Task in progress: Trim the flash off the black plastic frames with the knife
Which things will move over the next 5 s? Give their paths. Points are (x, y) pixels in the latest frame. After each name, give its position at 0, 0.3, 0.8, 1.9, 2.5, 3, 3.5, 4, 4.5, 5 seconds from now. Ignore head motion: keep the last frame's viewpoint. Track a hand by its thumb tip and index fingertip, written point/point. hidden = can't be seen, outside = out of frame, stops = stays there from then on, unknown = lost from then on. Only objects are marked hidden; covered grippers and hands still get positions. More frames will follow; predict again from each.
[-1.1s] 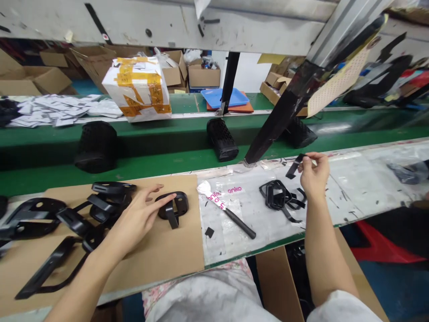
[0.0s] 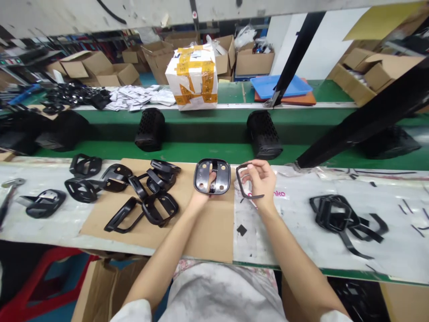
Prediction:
black plastic cover with handle: (212, 176) (226, 183) (231, 186) (223, 192) (224, 193) (224, 192) (233, 189) (240, 186) (243, 184) (243, 184)
curved black plastic strip: (240, 181) (238, 175) (231, 181) (213, 184) (216, 186) (214, 186) (221, 184) (229, 177) (233, 175) (232, 175)
left hand: (217, 170)/(215, 175) (222, 174)/(221, 177) (227, 178)/(224, 180) (216, 171)/(214, 187) (221, 172)/(222, 184) (216, 170)/(217, 183) (221, 173)/(224, 187) (226, 186)/(232, 183) (234, 189)/(234, 179) (233, 191)/(232, 179)
right hand: (247, 163)/(250, 164) (241, 171)/(241, 172) (240, 173)/(240, 173) (232, 181)/(229, 175) (231, 181)/(227, 178) (232, 190)/(226, 173) (239, 187)/(233, 172) (247, 186)/(243, 170) (244, 185)/(248, 168) (245, 185)/(247, 168)

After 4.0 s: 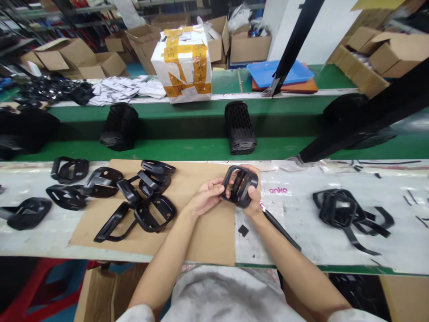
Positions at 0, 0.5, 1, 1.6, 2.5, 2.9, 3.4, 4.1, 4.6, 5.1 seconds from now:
black plastic cover with handle: (241, 186) (244, 184) (243, 183) (246, 183) (246, 182) (247, 183) (249, 182) (247, 182) (245, 183) (229, 194)
curved black plastic strip: (228, 177) (232, 174) (231, 174) (234, 173) (234, 172) (235, 172) (237, 171) (234, 174) (231, 174) (216, 191)
left hand: (226, 187)/(231, 183) (234, 190)/(234, 177) (233, 191)/(231, 178) (235, 189)/(231, 185) (236, 186)/(232, 181) (236, 189)/(231, 185) (237, 188)/(233, 183) (228, 180)/(232, 190) (227, 183)/(228, 191) (219, 172)/(220, 185)
right hand: (248, 186)/(243, 168) (245, 186)/(248, 166) (247, 185)/(247, 166) (249, 187)/(252, 165) (244, 188)/(251, 167) (252, 188)/(253, 166) (251, 186)/(254, 166) (256, 183)/(253, 166) (256, 183)/(246, 165) unknown

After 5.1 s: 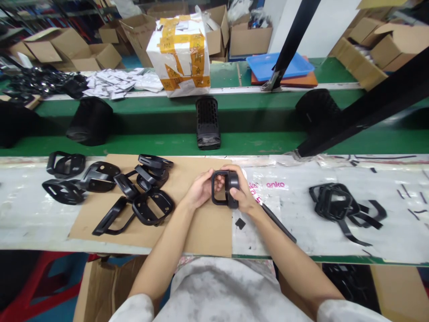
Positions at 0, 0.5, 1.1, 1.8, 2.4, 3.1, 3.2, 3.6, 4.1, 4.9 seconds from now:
black plastic cover with handle: (227, 188) (223, 188) (223, 189) (224, 186) (229, 179) (228, 176) (229, 176) (229, 176) (229, 177) (224, 173)
curved black plastic strip: (213, 185) (209, 185) (209, 185) (212, 182) (218, 171) (218, 171) (219, 172) (219, 172) (219, 172) (215, 170)
hammer with white-wrapped head and black grip: (263, 207) (263, 207) (263, 207) (263, 207) (262, 206) (260, 205) (257, 210) (243, 217) (246, 213) (251, 196)

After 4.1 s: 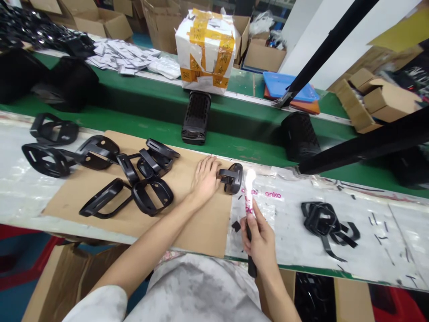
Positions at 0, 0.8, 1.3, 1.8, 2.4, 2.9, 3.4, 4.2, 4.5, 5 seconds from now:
black plastic cover with handle: (232, 179) (228, 174) (214, 175) (221, 187) (233, 185) (224, 177) (219, 170) (222, 170) stops
curved black plastic strip: (223, 173) (220, 170) (214, 174) (205, 179) (222, 172) (205, 175) (203, 168) (211, 165) stops
hammer with white-wrapped head and black grip: (250, 216) (259, 200) (234, 176) (241, 172) (254, 168) (239, 179) (236, 185) (239, 209) (238, 206) (231, 208)
right hand: (245, 212)/(246, 198) (252, 198)/(252, 185) (228, 181)/(225, 174) (227, 180)/(231, 170) (239, 173)/(243, 176) (229, 174)/(232, 183) (227, 177)/(229, 181) (233, 200)/(225, 193) (233, 201)/(228, 194) (234, 199)/(232, 206)

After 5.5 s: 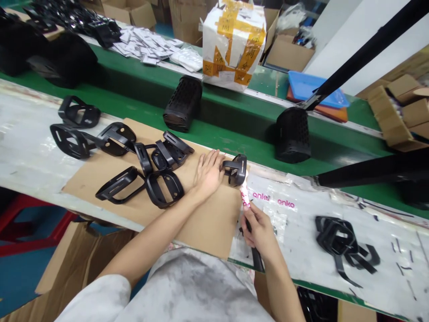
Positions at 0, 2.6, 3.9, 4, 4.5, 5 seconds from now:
black plastic cover with handle: (237, 170) (231, 178) (238, 181) stops
curved black plastic strip: (227, 165) hidden (230, 171) (230, 173) stops
hammer with white-wrapped head and black grip: (247, 210) (285, 217) (269, 220) (256, 227) (258, 220) (262, 220)
left hand: (221, 168)/(225, 155) (244, 186)/(238, 191) (226, 175)/(231, 165) (227, 176)/(232, 166) stops
right hand: (243, 204)/(240, 209) (267, 214)/(271, 212) (268, 208)/(260, 207) (254, 217)/(246, 211) (258, 215)/(254, 201) (256, 216)/(257, 201)

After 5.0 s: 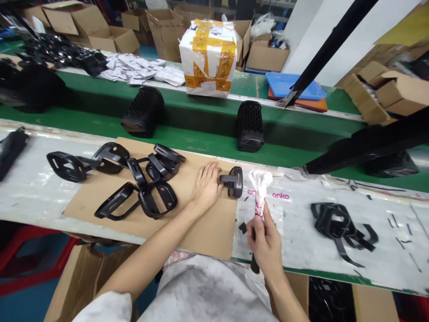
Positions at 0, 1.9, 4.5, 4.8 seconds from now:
black plastic cover with handle: (234, 182) (222, 170) (255, 186) (236, 169)
curved black plastic strip: (224, 179) hidden (252, 165) (233, 155)
right hand: (251, 213)/(252, 199) (237, 177)/(231, 186) (232, 179)/(231, 179) (229, 178)/(228, 177)

